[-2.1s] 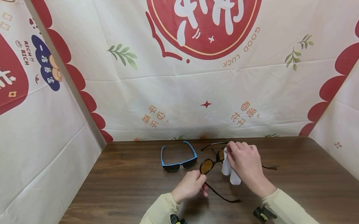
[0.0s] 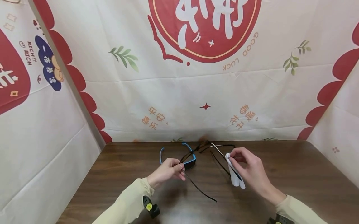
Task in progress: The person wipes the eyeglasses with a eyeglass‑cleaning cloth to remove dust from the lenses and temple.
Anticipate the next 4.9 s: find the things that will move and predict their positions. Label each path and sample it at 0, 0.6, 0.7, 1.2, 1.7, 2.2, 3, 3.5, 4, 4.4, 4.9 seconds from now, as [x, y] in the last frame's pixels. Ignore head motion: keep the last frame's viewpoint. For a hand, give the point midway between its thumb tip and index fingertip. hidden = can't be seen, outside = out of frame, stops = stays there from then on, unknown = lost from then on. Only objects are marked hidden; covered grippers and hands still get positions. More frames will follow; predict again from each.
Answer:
dark-framed sunglasses with amber lenses: [194, 151] [202, 156] [202, 156] [198, 154] [191, 148] [189, 148] [191, 150] [197, 153] [201, 157] [201, 159] [194, 151]
white cleaning cloth: [235, 172] [230, 164] [230, 164] [231, 171] [236, 178] [236, 180] [233, 180] [229, 172] [223, 167] [224, 171] [231, 179]
left hand: [190, 169] [197, 173] [197, 173] [194, 170] [189, 164] [187, 163] [189, 165] [192, 170] [195, 174] [194, 173] [187, 167]
right hand: [236, 158] [233, 149] [233, 150] [236, 158] [240, 165] [243, 166] [237, 167] [233, 162] [227, 155] [227, 158] [233, 165]

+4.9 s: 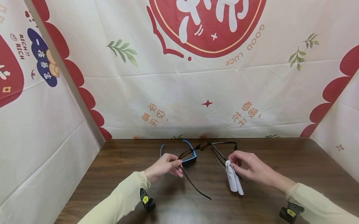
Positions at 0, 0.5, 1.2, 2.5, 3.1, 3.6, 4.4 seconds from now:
dark-framed sunglasses with amber lenses: [195, 149] [190, 147] [191, 149] [197, 152] [198, 150] [191, 144] [189, 143]
white cleaning cloth: [233, 178] [236, 181] [234, 193] [192, 179] [195, 178] [210, 190] [210, 195]
right hand: [236, 164] [238, 168] [231, 181] [195, 168] [196, 170] [208, 179] [208, 183]

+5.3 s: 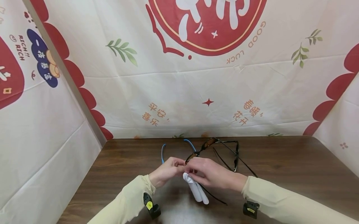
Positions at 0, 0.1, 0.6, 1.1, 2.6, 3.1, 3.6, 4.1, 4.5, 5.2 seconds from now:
dark-framed sunglasses with amber lenses: [200, 151] [200, 152] [200, 155] [188, 145] [121, 129] [137, 150] [139, 163] stops
white cleaning cloth: [196, 189] [195, 189] [190, 192] [208, 197] [236, 188] [235, 190] [237, 193] [240, 191] [241, 189] [244, 191]
left hand: [195, 170] [195, 171] [195, 175] [186, 166] [115, 146] [124, 159] [127, 167] [126, 168] [143, 159] [170, 167]
right hand: [192, 175] [191, 174] [193, 177] [207, 183] [241, 175] [240, 176] [242, 179] [245, 178] [246, 175] [249, 177]

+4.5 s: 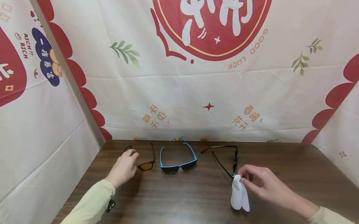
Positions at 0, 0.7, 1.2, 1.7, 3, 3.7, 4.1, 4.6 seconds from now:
blue-framed sunglasses: [179, 165] [180, 165] [182, 166] [186, 162] [207, 164] [205, 163] [205, 170] [200, 166]
white cleaning cloth: [240, 194] [243, 196] [240, 197] [235, 194] [214, 178] [206, 182] [210, 175] [198, 185]
left hand: [142, 161] [169, 170] [171, 173] [177, 172] [205, 182] [204, 184] [203, 189] [201, 188]
right hand: [245, 180] [248, 183] [246, 183] [241, 181] [214, 163] [210, 180] [209, 168] [205, 184]

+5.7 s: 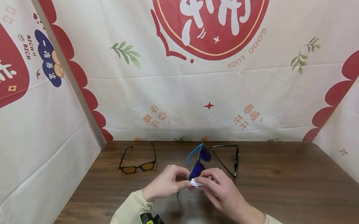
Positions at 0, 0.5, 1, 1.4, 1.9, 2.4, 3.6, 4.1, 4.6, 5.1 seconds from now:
blue-framed sunglasses: [201, 161] [203, 163] [198, 151] [201, 157] [200, 160] [202, 162] [206, 173] stops
white cleaning cloth: [197, 182] [209, 172] [196, 170] [209, 176] [206, 179] [206, 190] [218, 177] [218, 179] [218, 175] [220, 181]
left hand: [200, 185] [202, 183] [202, 175] [201, 179] [201, 182] [199, 185] [196, 193] stops
right hand: [204, 183] [208, 163] [203, 173] [210, 166] [207, 171] [207, 183] [220, 168] [224, 169] [220, 165] [224, 171]

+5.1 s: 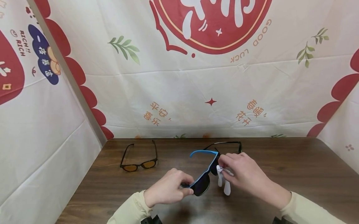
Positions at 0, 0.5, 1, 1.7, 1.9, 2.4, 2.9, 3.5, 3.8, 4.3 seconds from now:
blue-framed sunglasses: [208, 172] [208, 171] [208, 172] [208, 173] [208, 173] [208, 174] [206, 172] [197, 154] [196, 140] [200, 140]
white cleaning cloth: [223, 179] [221, 175] [224, 179] [221, 185] [223, 184] [223, 174] [224, 175] [223, 183] [217, 186] [211, 174]
left hand: [199, 193] [200, 193] [200, 194] [200, 194] [199, 195] [199, 197] [198, 193] [191, 178] [196, 163] [200, 156]
right hand: [227, 170] [223, 166] [228, 169] [224, 176] [226, 173] [224, 164] [226, 167] [226, 173] [221, 174] [216, 162]

